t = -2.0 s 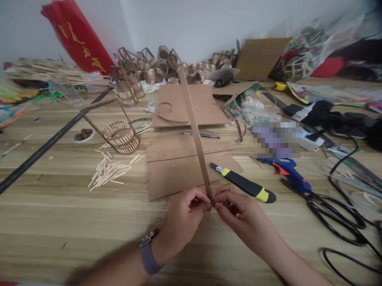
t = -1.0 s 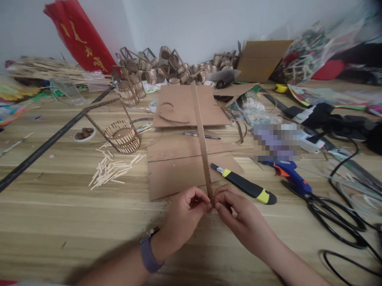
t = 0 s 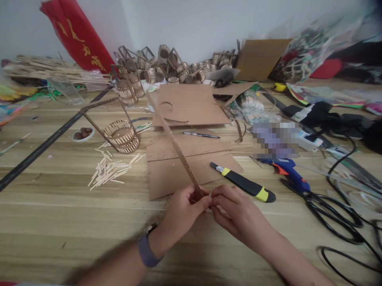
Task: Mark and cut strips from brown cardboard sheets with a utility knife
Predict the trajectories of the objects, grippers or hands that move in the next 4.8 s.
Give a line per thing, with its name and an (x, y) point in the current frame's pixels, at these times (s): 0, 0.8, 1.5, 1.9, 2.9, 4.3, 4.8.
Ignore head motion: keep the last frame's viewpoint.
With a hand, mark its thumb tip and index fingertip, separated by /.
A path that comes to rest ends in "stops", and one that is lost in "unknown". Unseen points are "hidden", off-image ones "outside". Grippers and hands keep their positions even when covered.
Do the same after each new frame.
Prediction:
long brown cardboard strip: (177, 148) (164, 153) (165, 159) (139, 172) (100, 198) (175, 177) (203, 169)
black scissors: (329, 211) (331, 207) (314, 223) (294, 225) (224, 234) hidden (291, 219)
left hand: (213, 197)/(208, 196) (213, 196)/(206, 195) (214, 196)/(207, 195) (208, 189)/(200, 187) (202, 190)/(202, 189) (211, 196)/(207, 178) (221, 205)/(218, 186)
right hand: (215, 203)/(210, 208) (326, 216)/(316, 219) (313, 228)/(306, 221) unknown

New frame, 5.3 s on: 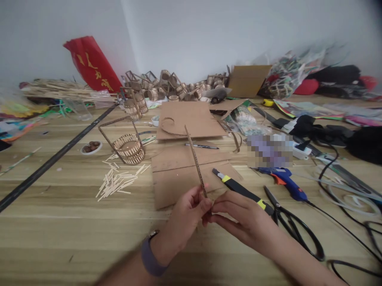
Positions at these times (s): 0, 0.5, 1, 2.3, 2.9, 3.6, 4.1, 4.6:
long brown cardboard strip: (198, 167) (194, 165) (200, 161) (210, 171) (200, 172) (211, 172) (211, 173) (206, 173)
left hand: (216, 197)/(213, 187) (213, 195)/(209, 185) (215, 207)/(215, 204) (208, 211)/(217, 215) (217, 213)/(218, 214) (214, 209)/(219, 220) (215, 212)/(219, 224) (221, 211)/(219, 215)
right hand: (213, 217)/(207, 219) (215, 211)/(213, 217) (224, 202)/(222, 208) (226, 212)/(223, 216) (222, 210)/(212, 213) (222, 208)/(218, 211) (226, 203)/(225, 209) (225, 209)/(222, 213)

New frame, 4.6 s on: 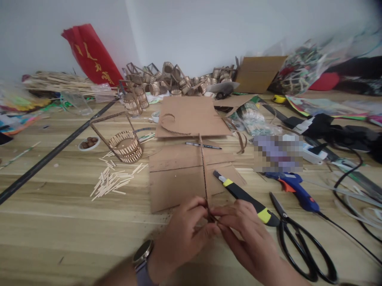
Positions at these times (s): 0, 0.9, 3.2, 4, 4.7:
long brown cardboard strip: (205, 178) (216, 184) (204, 182) (202, 184) (204, 185)
black scissors: (297, 237) (297, 237) (307, 241) (238, 233) (240, 236)
left hand: (220, 224)/(217, 226) (211, 218)/(211, 234) (202, 195)/(204, 207) (196, 196)/(198, 210) (200, 200)/(199, 218)
right hand: (224, 221)/(220, 225) (228, 213)/(223, 216) (282, 247)/(277, 214) (228, 225)/(225, 205) (229, 232)/(223, 209)

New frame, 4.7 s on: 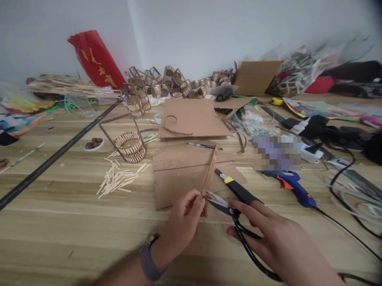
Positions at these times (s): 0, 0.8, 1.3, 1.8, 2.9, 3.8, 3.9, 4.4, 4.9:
black scissors: (242, 227) (243, 221) (228, 222) stops
left hand: (204, 195)/(203, 212) (199, 189)/(203, 198) (206, 194)/(207, 205) (207, 200)/(210, 208) (210, 204)/(210, 212) (213, 208)/(212, 215) (212, 206)/(212, 215) (211, 207)/(214, 218) (214, 205)/(213, 216)
right hand: (231, 225)/(225, 204) (239, 223)/(226, 207) (222, 207)/(217, 195) (215, 202)/(207, 203) (221, 204)/(215, 205) (221, 204)/(218, 206) (221, 207)/(218, 209) (228, 197)/(223, 202) (219, 206)/(217, 208)

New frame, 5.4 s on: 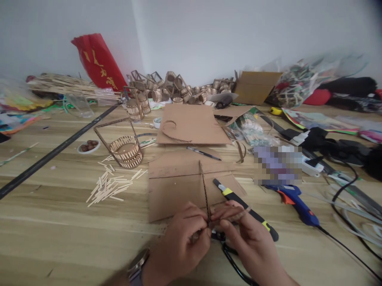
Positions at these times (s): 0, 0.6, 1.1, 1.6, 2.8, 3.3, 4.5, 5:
long brown cardboard strip: (207, 200) (209, 199) (204, 201) (207, 201) (210, 205) (204, 208) (206, 213) (209, 215)
left hand: (208, 226)/(205, 243) (206, 223)/(210, 238) (207, 223)/(210, 236) (204, 225)/(210, 239) (207, 226)/(210, 242) (218, 230)/(212, 239) (209, 228)/(210, 235) (206, 229)/(206, 246)
right hand: (221, 217)/(219, 227) (221, 223)/(217, 226) (222, 225)/(218, 228) (219, 222)/(215, 226) (225, 217)/(224, 224) (219, 229)/(226, 241) (224, 229)/(222, 231) (228, 224)/(222, 228)

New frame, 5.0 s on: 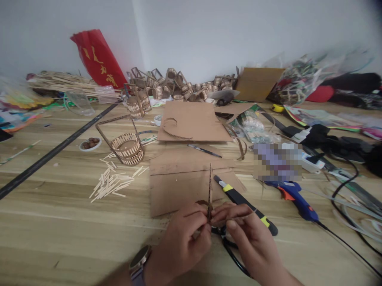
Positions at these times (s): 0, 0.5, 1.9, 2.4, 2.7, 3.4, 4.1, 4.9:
left hand: (207, 223)/(207, 239) (211, 224)/(213, 234) (207, 223)/(209, 236) (214, 222)/(214, 231) (209, 222)/(212, 237) (211, 221)/(213, 234) (212, 225)/(209, 241) (208, 224)/(209, 239)
right hand: (229, 219)/(223, 222) (220, 225)/(218, 226) (223, 219)/(218, 217) (223, 225)/(222, 226) (219, 222)/(219, 225) (219, 223)/(221, 228) (226, 217)/(226, 222) (226, 216)/(222, 220)

